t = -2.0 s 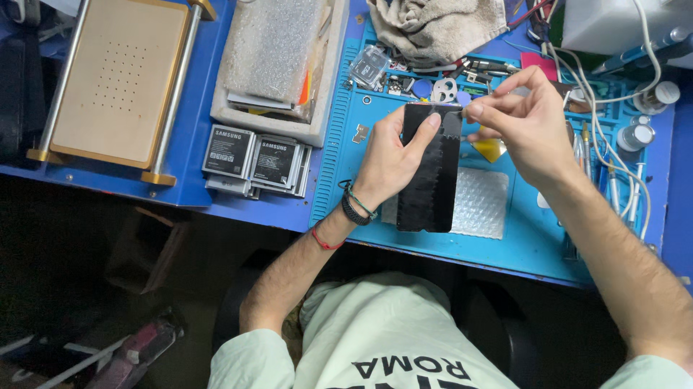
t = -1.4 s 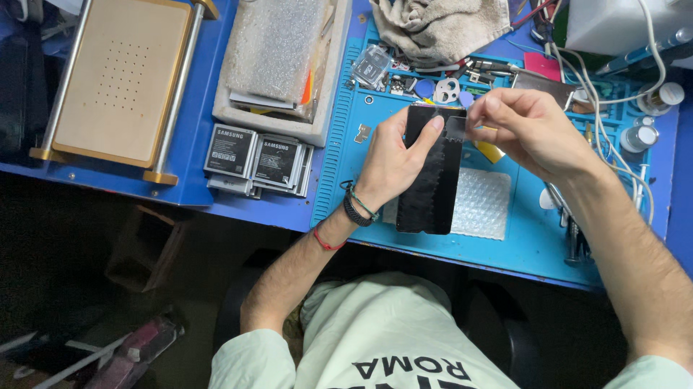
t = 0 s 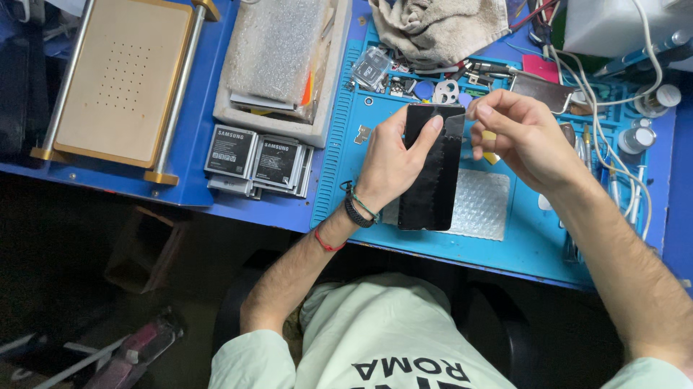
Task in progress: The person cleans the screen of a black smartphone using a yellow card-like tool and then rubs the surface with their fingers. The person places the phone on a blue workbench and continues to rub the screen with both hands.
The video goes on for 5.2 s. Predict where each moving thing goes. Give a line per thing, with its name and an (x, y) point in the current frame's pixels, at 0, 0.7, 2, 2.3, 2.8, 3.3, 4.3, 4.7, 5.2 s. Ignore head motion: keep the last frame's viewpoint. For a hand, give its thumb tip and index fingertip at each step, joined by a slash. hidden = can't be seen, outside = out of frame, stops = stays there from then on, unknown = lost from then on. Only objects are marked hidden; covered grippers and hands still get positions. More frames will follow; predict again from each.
black smartphone screen: (432, 168) (429, 167) (430, 166) (428, 165) (429, 165) (428, 164) (426, 165) (421, 157) (423, 159)
left hand: (439, 120)/(440, 119) (434, 117)/(440, 113) (433, 117)/(434, 112) (432, 115)/(433, 117) (432, 114)/(434, 114) (431, 113)/(433, 108) (429, 115)/(427, 123) (421, 107)/(423, 111) (425, 111)/(428, 109)
right hand: (478, 111)/(479, 119) (461, 112)/(475, 111) (459, 137)/(493, 116) (460, 117)/(494, 118) (471, 109)/(501, 114) (483, 108)/(510, 106) (488, 101)/(486, 95) (480, 118)/(498, 119) (473, 123)/(505, 126)

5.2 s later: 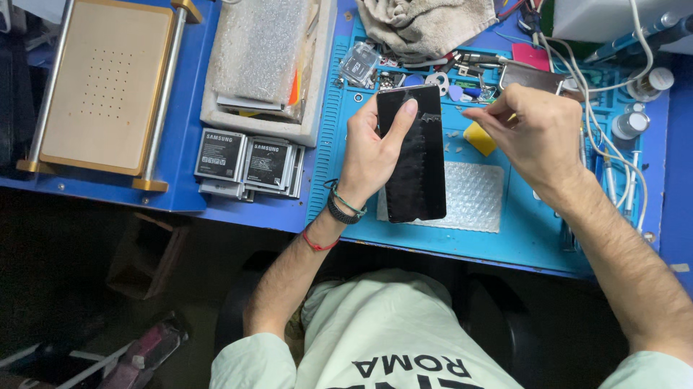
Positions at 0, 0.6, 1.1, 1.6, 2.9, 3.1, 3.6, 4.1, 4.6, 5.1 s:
left hand: (412, 104)/(416, 103) (416, 106)/(420, 105) (416, 106)/(421, 101) (417, 107)/(421, 101) (417, 107)/(420, 102) (417, 106)/(421, 101) (417, 106)/(421, 103) (418, 108)/(421, 103) (413, 106)/(420, 115) (410, 101)/(416, 120)
right hand: (464, 114)/(496, 117) (452, 131)/(481, 131) (467, 138)/(457, 126) (458, 142)/(453, 131) (454, 138)/(468, 126) (467, 131)/(462, 129) (463, 133)/(468, 133) (478, 113)/(469, 103) (430, 111)/(438, 132) (434, 128)/(436, 130)

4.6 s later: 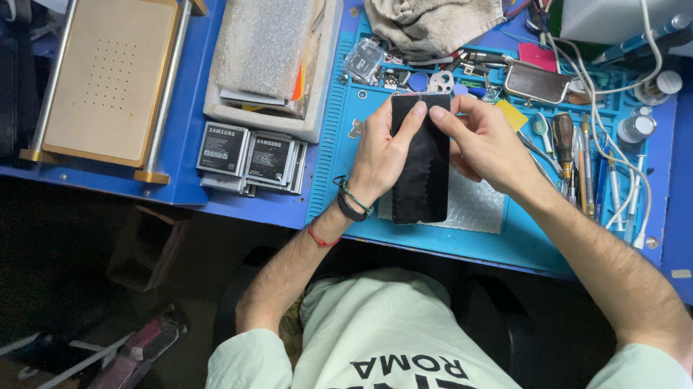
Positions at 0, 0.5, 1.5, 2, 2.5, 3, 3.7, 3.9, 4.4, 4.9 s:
right hand: (435, 110)/(442, 131) (438, 126)/(441, 129) (448, 130)/(439, 145) (443, 130)/(437, 147) (443, 128)/(440, 146) (443, 131)/(457, 149) (446, 129)/(455, 146) (451, 128)/(453, 146) (457, 130)/(456, 144) (471, 115)/(471, 125)

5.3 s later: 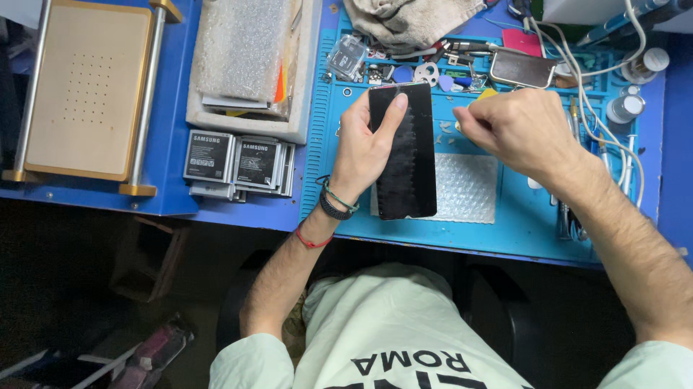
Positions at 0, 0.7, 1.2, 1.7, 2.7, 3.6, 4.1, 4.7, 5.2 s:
black smartphone screen: (404, 151) (404, 151) (403, 151) (405, 152) (408, 154) (427, 121) (453, 90) (463, 145) (440, 130)
left hand: (403, 98)/(407, 101) (404, 98)/(407, 103) (403, 98)/(408, 100) (402, 97)/(406, 103) (392, 97)/(406, 110) (409, 107)/(414, 85) (403, 135)/(412, 109) (402, 124)/(427, 128) (412, 119)/(411, 101)
right hand: (458, 111)/(495, 131) (455, 120)/(481, 124) (460, 133)/(446, 128) (469, 131)/(445, 135) (433, 111)/(429, 124) (456, 74)/(463, 78) (500, 45)/(504, 50) (488, 119)/(482, 92) (483, 128)/(482, 131)

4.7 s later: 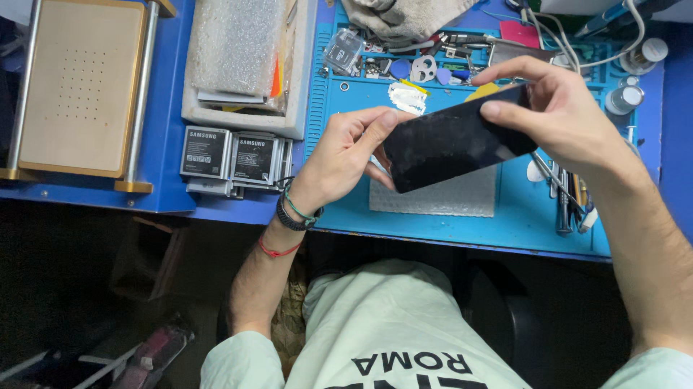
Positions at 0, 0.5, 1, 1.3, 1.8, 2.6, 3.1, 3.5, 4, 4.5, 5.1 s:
black smartphone screen: (459, 138) (436, 124) (430, 158) (412, 142) (420, 183) (398, 183) (381, 161) (398, 170) (403, 180) (406, 176) (417, 180)
yellow plastic card: (484, 95) (484, 95) (484, 95) (484, 95) (484, 95) (484, 95) (484, 95) (484, 95) (479, 94) (465, 99) (468, 101)
left hand: (397, 118)/(423, 121) (407, 113)/(406, 95) (405, 122)/(412, 107) (382, 102)/(383, 89) (409, 129)/(419, 120) (402, 128)/(412, 117) (366, 102)/(376, 90) (400, 127)/(401, 112) (408, 137)/(404, 121) (389, 131)/(401, 112) (385, 182)/(389, 137)
right hand: (484, 112)/(477, 84) (479, 121)/(479, 125) (428, 91)/(436, 118) (437, 126)/(431, 134) (436, 101)/(440, 128) (454, 102)/(445, 129) (482, 112)/(485, 102) (460, 130)/(458, 115) (447, 127)/(446, 120) (459, 140)/(451, 130) (462, 126)/(463, 118)

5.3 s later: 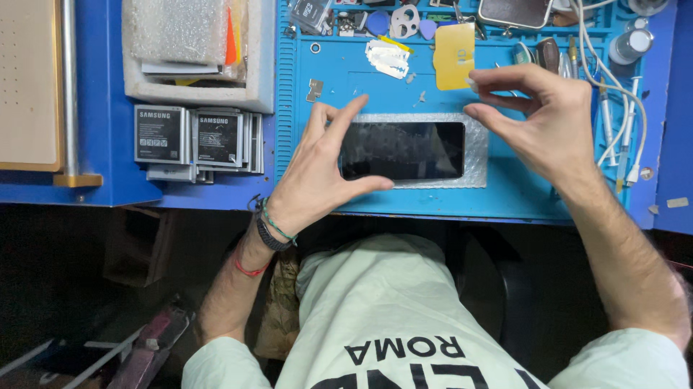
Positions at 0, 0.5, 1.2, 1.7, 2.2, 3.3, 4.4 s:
black smartphone screen: (402, 150) (407, 151) (412, 158) (422, 142) (414, 146) stops
left hand: (392, 185)/(364, 95) (413, 190)/(408, 125) (426, 176)/(420, 145) (399, 149)/(396, 122) (384, 156)/(373, 82) (423, 172)/(419, 124) (402, 76)/(403, 85)
right hand: (465, 111)/(477, 76) (452, 198)/(478, 108) (450, 176)/(493, 120) (462, 177)/(495, 107) (524, 116)/(579, 62) (491, 120)/(493, 88) (422, 102)/(441, 71)

